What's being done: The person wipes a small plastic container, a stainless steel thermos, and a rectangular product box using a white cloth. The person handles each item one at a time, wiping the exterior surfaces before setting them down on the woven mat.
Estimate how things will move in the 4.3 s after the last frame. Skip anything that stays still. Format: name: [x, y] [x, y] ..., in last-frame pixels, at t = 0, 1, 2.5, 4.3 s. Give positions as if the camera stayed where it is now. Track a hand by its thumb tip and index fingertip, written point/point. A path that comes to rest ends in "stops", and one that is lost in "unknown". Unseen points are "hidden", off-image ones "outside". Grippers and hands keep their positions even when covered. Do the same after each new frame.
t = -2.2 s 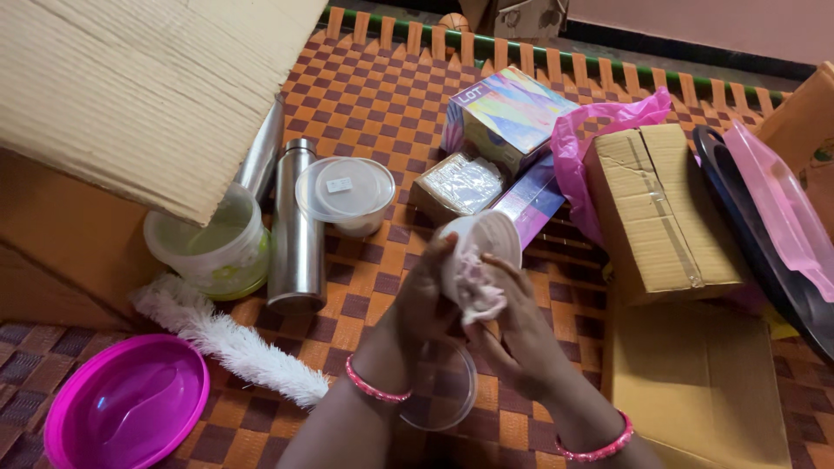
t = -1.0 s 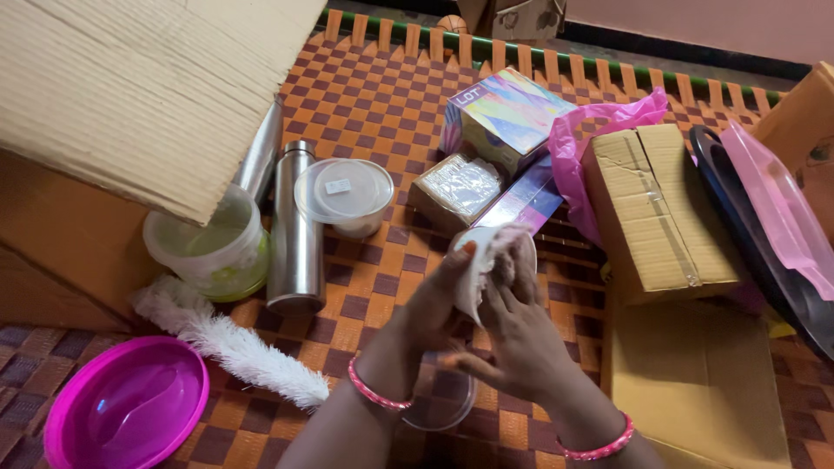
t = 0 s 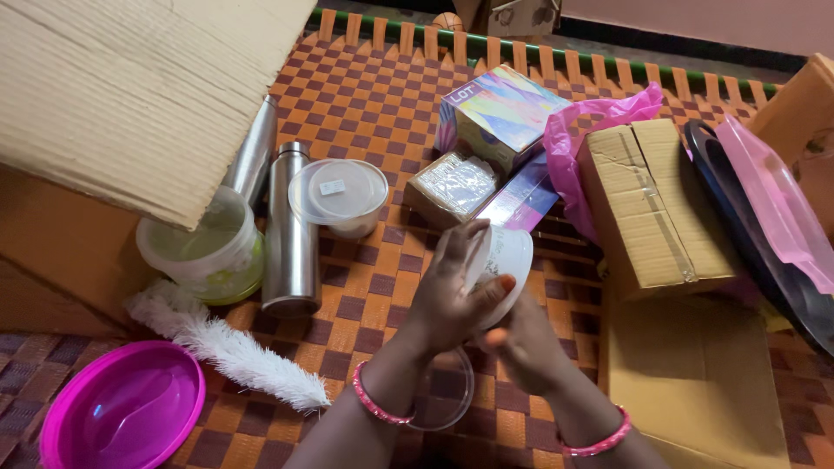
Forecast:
small white plastic container: [496, 271] [470, 264] [483, 269] [482, 228]
white cloth: [485, 293] [488, 300] [489, 270] [536, 259]
left hand: [511, 281]/[481, 219] [453, 240]/[465, 216] [439, 232]/[497, 236] [451, 237]/[468, 217]
right hand: [498, 334]/[478, 294] [467, 323]/[466, 295] [485, 315]/[493, 280] [499, 283]/[507, 259]

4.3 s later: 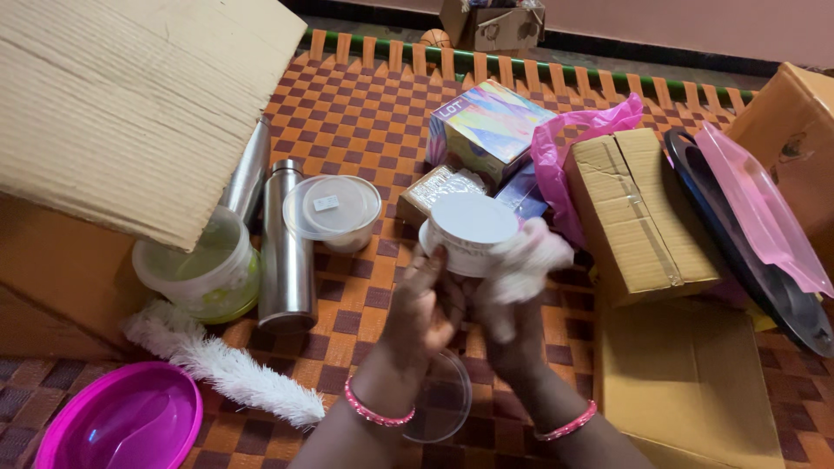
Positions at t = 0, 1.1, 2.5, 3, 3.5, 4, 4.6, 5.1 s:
small white plastic container: [469, 234] [473, 247] [481, 254] [479, 284] [481, 287] [478, 290] [482, 297] [489, 300]
white cloth: [525, 263] [542, 245] [529, 278] [507, 272] [510, 269] [492, 310] [498, 323] [510, 296]
left hand: [439, 244]/[455, 224] [485, 289]/[503, 267] [466, 269]/[453, 214] [459, 255]/[481, 242] [462, 254]/[488, 237] [454, 257]/[482, 241] [473, 266]/[498, 248] [503, 290]/[491, 249]
right hand: [490, 288]/[497, 264] [527, 275]/[524, 238] [484, 302]/[524, 257] [484, 327]/[479, 286] [489, 334]/[480, 292] [492, 335]/[474, 305] [500, 342]/[482, 326] [464, 341]/[459, 318]

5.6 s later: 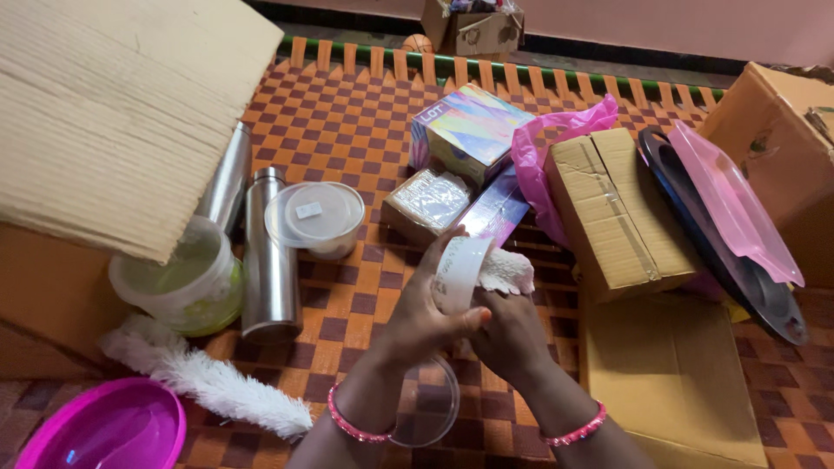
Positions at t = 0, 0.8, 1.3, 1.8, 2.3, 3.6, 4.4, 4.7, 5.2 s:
small white plastic container: [461, 274] [398, 249] [408, 236] [456, 256] [456, 249] [402, 375] stops
clear round plastic lid: [420, 401] [420, 401] [420, 401] [426, 371] [486, 337] [476, 284] [458, 281] [415, 280] [468, 250]
white cloth: [504, 272] [397, 385] [406, 373] [410, 377] [501, 328] [477, 274] [463, 266] [441, 294] [538, 252]
left hand: [490, 315]/[463, 224] [374, 235]/[366, 223] [371, 236]/[378, 225] [424, 250]/[420, 230] [456, 277]/[446, 223] [485, 315]/[487, 239] [430, 261]/[481, 246] [380, 248]/[425, 235] [440, 266]/[434, 245]
right hand: [465, 317]/[463, 293] [425, 417]/[416, 394] [435, 414]/[427, 397] [437, 416]/[434, 409] [499, 363]/[485, 321] [480, 312]/[483, 280] [450, 330]/[468, 274] [439, 349]/[446, 316] [523, 280]/[538, 275]

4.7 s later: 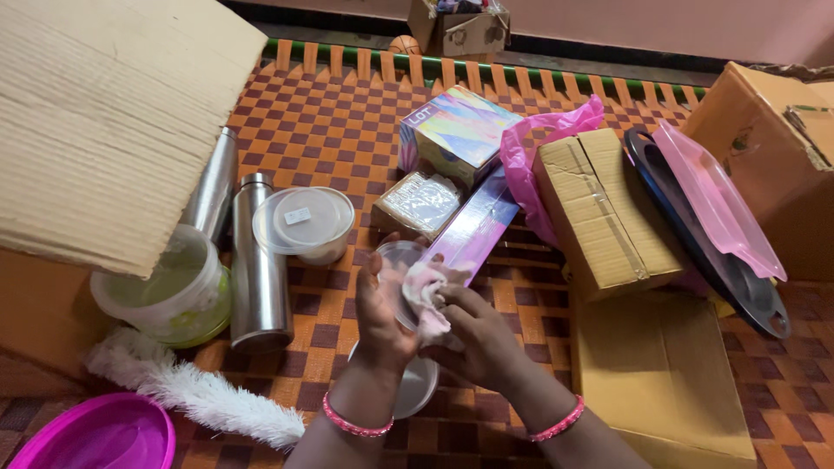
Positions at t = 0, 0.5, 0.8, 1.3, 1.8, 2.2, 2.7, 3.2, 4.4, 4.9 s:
small white plastic container: [401, 375] [401, 375] [401, 375] [401, 375] [401, 375] [401, 375] [380, 367] [359, 355] [394, 307] [187, 296]
clear round plastic lid: [405, 284] [457, 252] [459, 289] [380, 383] [386, 374] [356, 387] [376, 436] outside outside [259, 405]
white cloth: [431, 297] [527, 252] [500, 246] [507, 266] [506, 276] [493, 293] [488, 297] [481, 295] [502, 321] [524, 340]
left hand: [370, 252]/[415, 238] [430, 268]/[424, 248] [448, 284]/[454, 261] [382, 338]/[395, 326] [398, 314]/[395, 308] [360, 301]/[377, 288] [393, 350]/[375, 341] [396, 401]/[381, 390] [382, 336]/[374, 324] [219, 286]/[184, 275]
right hand: [431, 351]/[437, 319] [512, 281]/[527, 276] [485, 282]/[483, 248] [512, 268]/[506, 250] [512, 267]/[510, 252] [493, 297]/[494, 278] [484, 311]/[492, 284] [477, 311]/[487, 282] [506, 336]/[505, 308] [524, 355]/[522, 328]

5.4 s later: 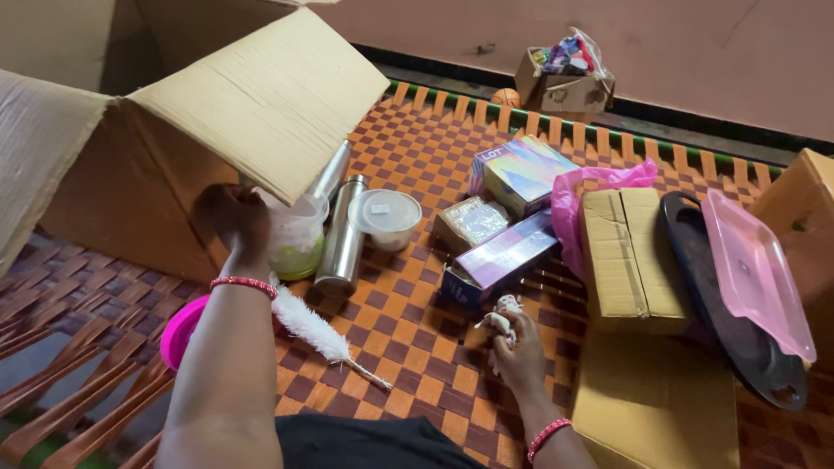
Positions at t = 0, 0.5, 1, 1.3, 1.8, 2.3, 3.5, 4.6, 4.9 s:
clear round plastic lid: [300, 208] [330, 204] [354, 201] stops
white cloth: [500, 322] [504, 317] [509, 317] [522, 311] [580, 289] [566, 296] [560, 294] [524, 289] [531, 291]
long purple and blue product box: [504, 255] [504, 255] [506, 251] [494, 229] [534, 270] [529, 266] [528, 261] [459, 262] [482, 245]
steel thermos with plastic sleeve: hidden hidden hidden hidden [568, 233] [554, 212] [564, 182] [422, 194] [476, 157]
left hand: [255, 187]/[244, 188] [329, 200]/[298, 185] [492, 294]/[461, 244] [476, 250]/[469, 175] [557, 238]/[600, 222] [568, 230]/[580, 167] [578, 200]/[565, 167] [450, 134]/[460, 139] [457, 159]/[449, 132]
right hand: [499, 334]/[501, 314] [504, 331]/[503, 311] [506, 328]/[507, 312] [521, 321]/[522, 306] [536, 320]/[585, 287] [533, 316]/[564, 289] [491, 321]/[558, 302] [480, 343]/[518, 297] [486, 336]/[537, 298]

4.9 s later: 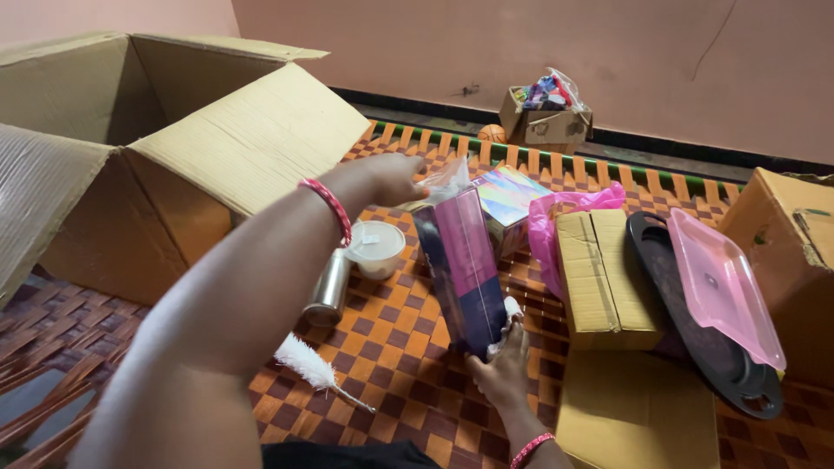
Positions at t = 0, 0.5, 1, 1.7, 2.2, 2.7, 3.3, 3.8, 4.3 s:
white cloth: [511, 313] [507, 315] [504, 320] [518, 313] [517, 315] [509, 349] [484, 307] [472, 344] [461, 376]
long purple and blue product box: [461, 271] [459, 270] [453, 273] [468, 267] [467, 274] [501, 248] [460, 214] stops
steel thermos with plastic sleeve: [447, 190] [454, 182] [438, 155] [419, 164] [392, 139] [362, 111] [438, 301] [455, 310] [460, 313]
left hand: [429, 193]/[422, 170] [442, 169]/[434, 169] [395, 41]/[399, 48] [432, 115]/[410, 114] unknown
right hand: [470, 359]/[517, 320] [468, 356]/[517, 310] [463, 355]/[508, 309] [474, 353]/[516, 314] [473, 353]/[517, 315] [506, 328]/[517, 328] [459, 352]/[485, 300] [437, 375]/[462, 325] [436, 383]/[449, 337]

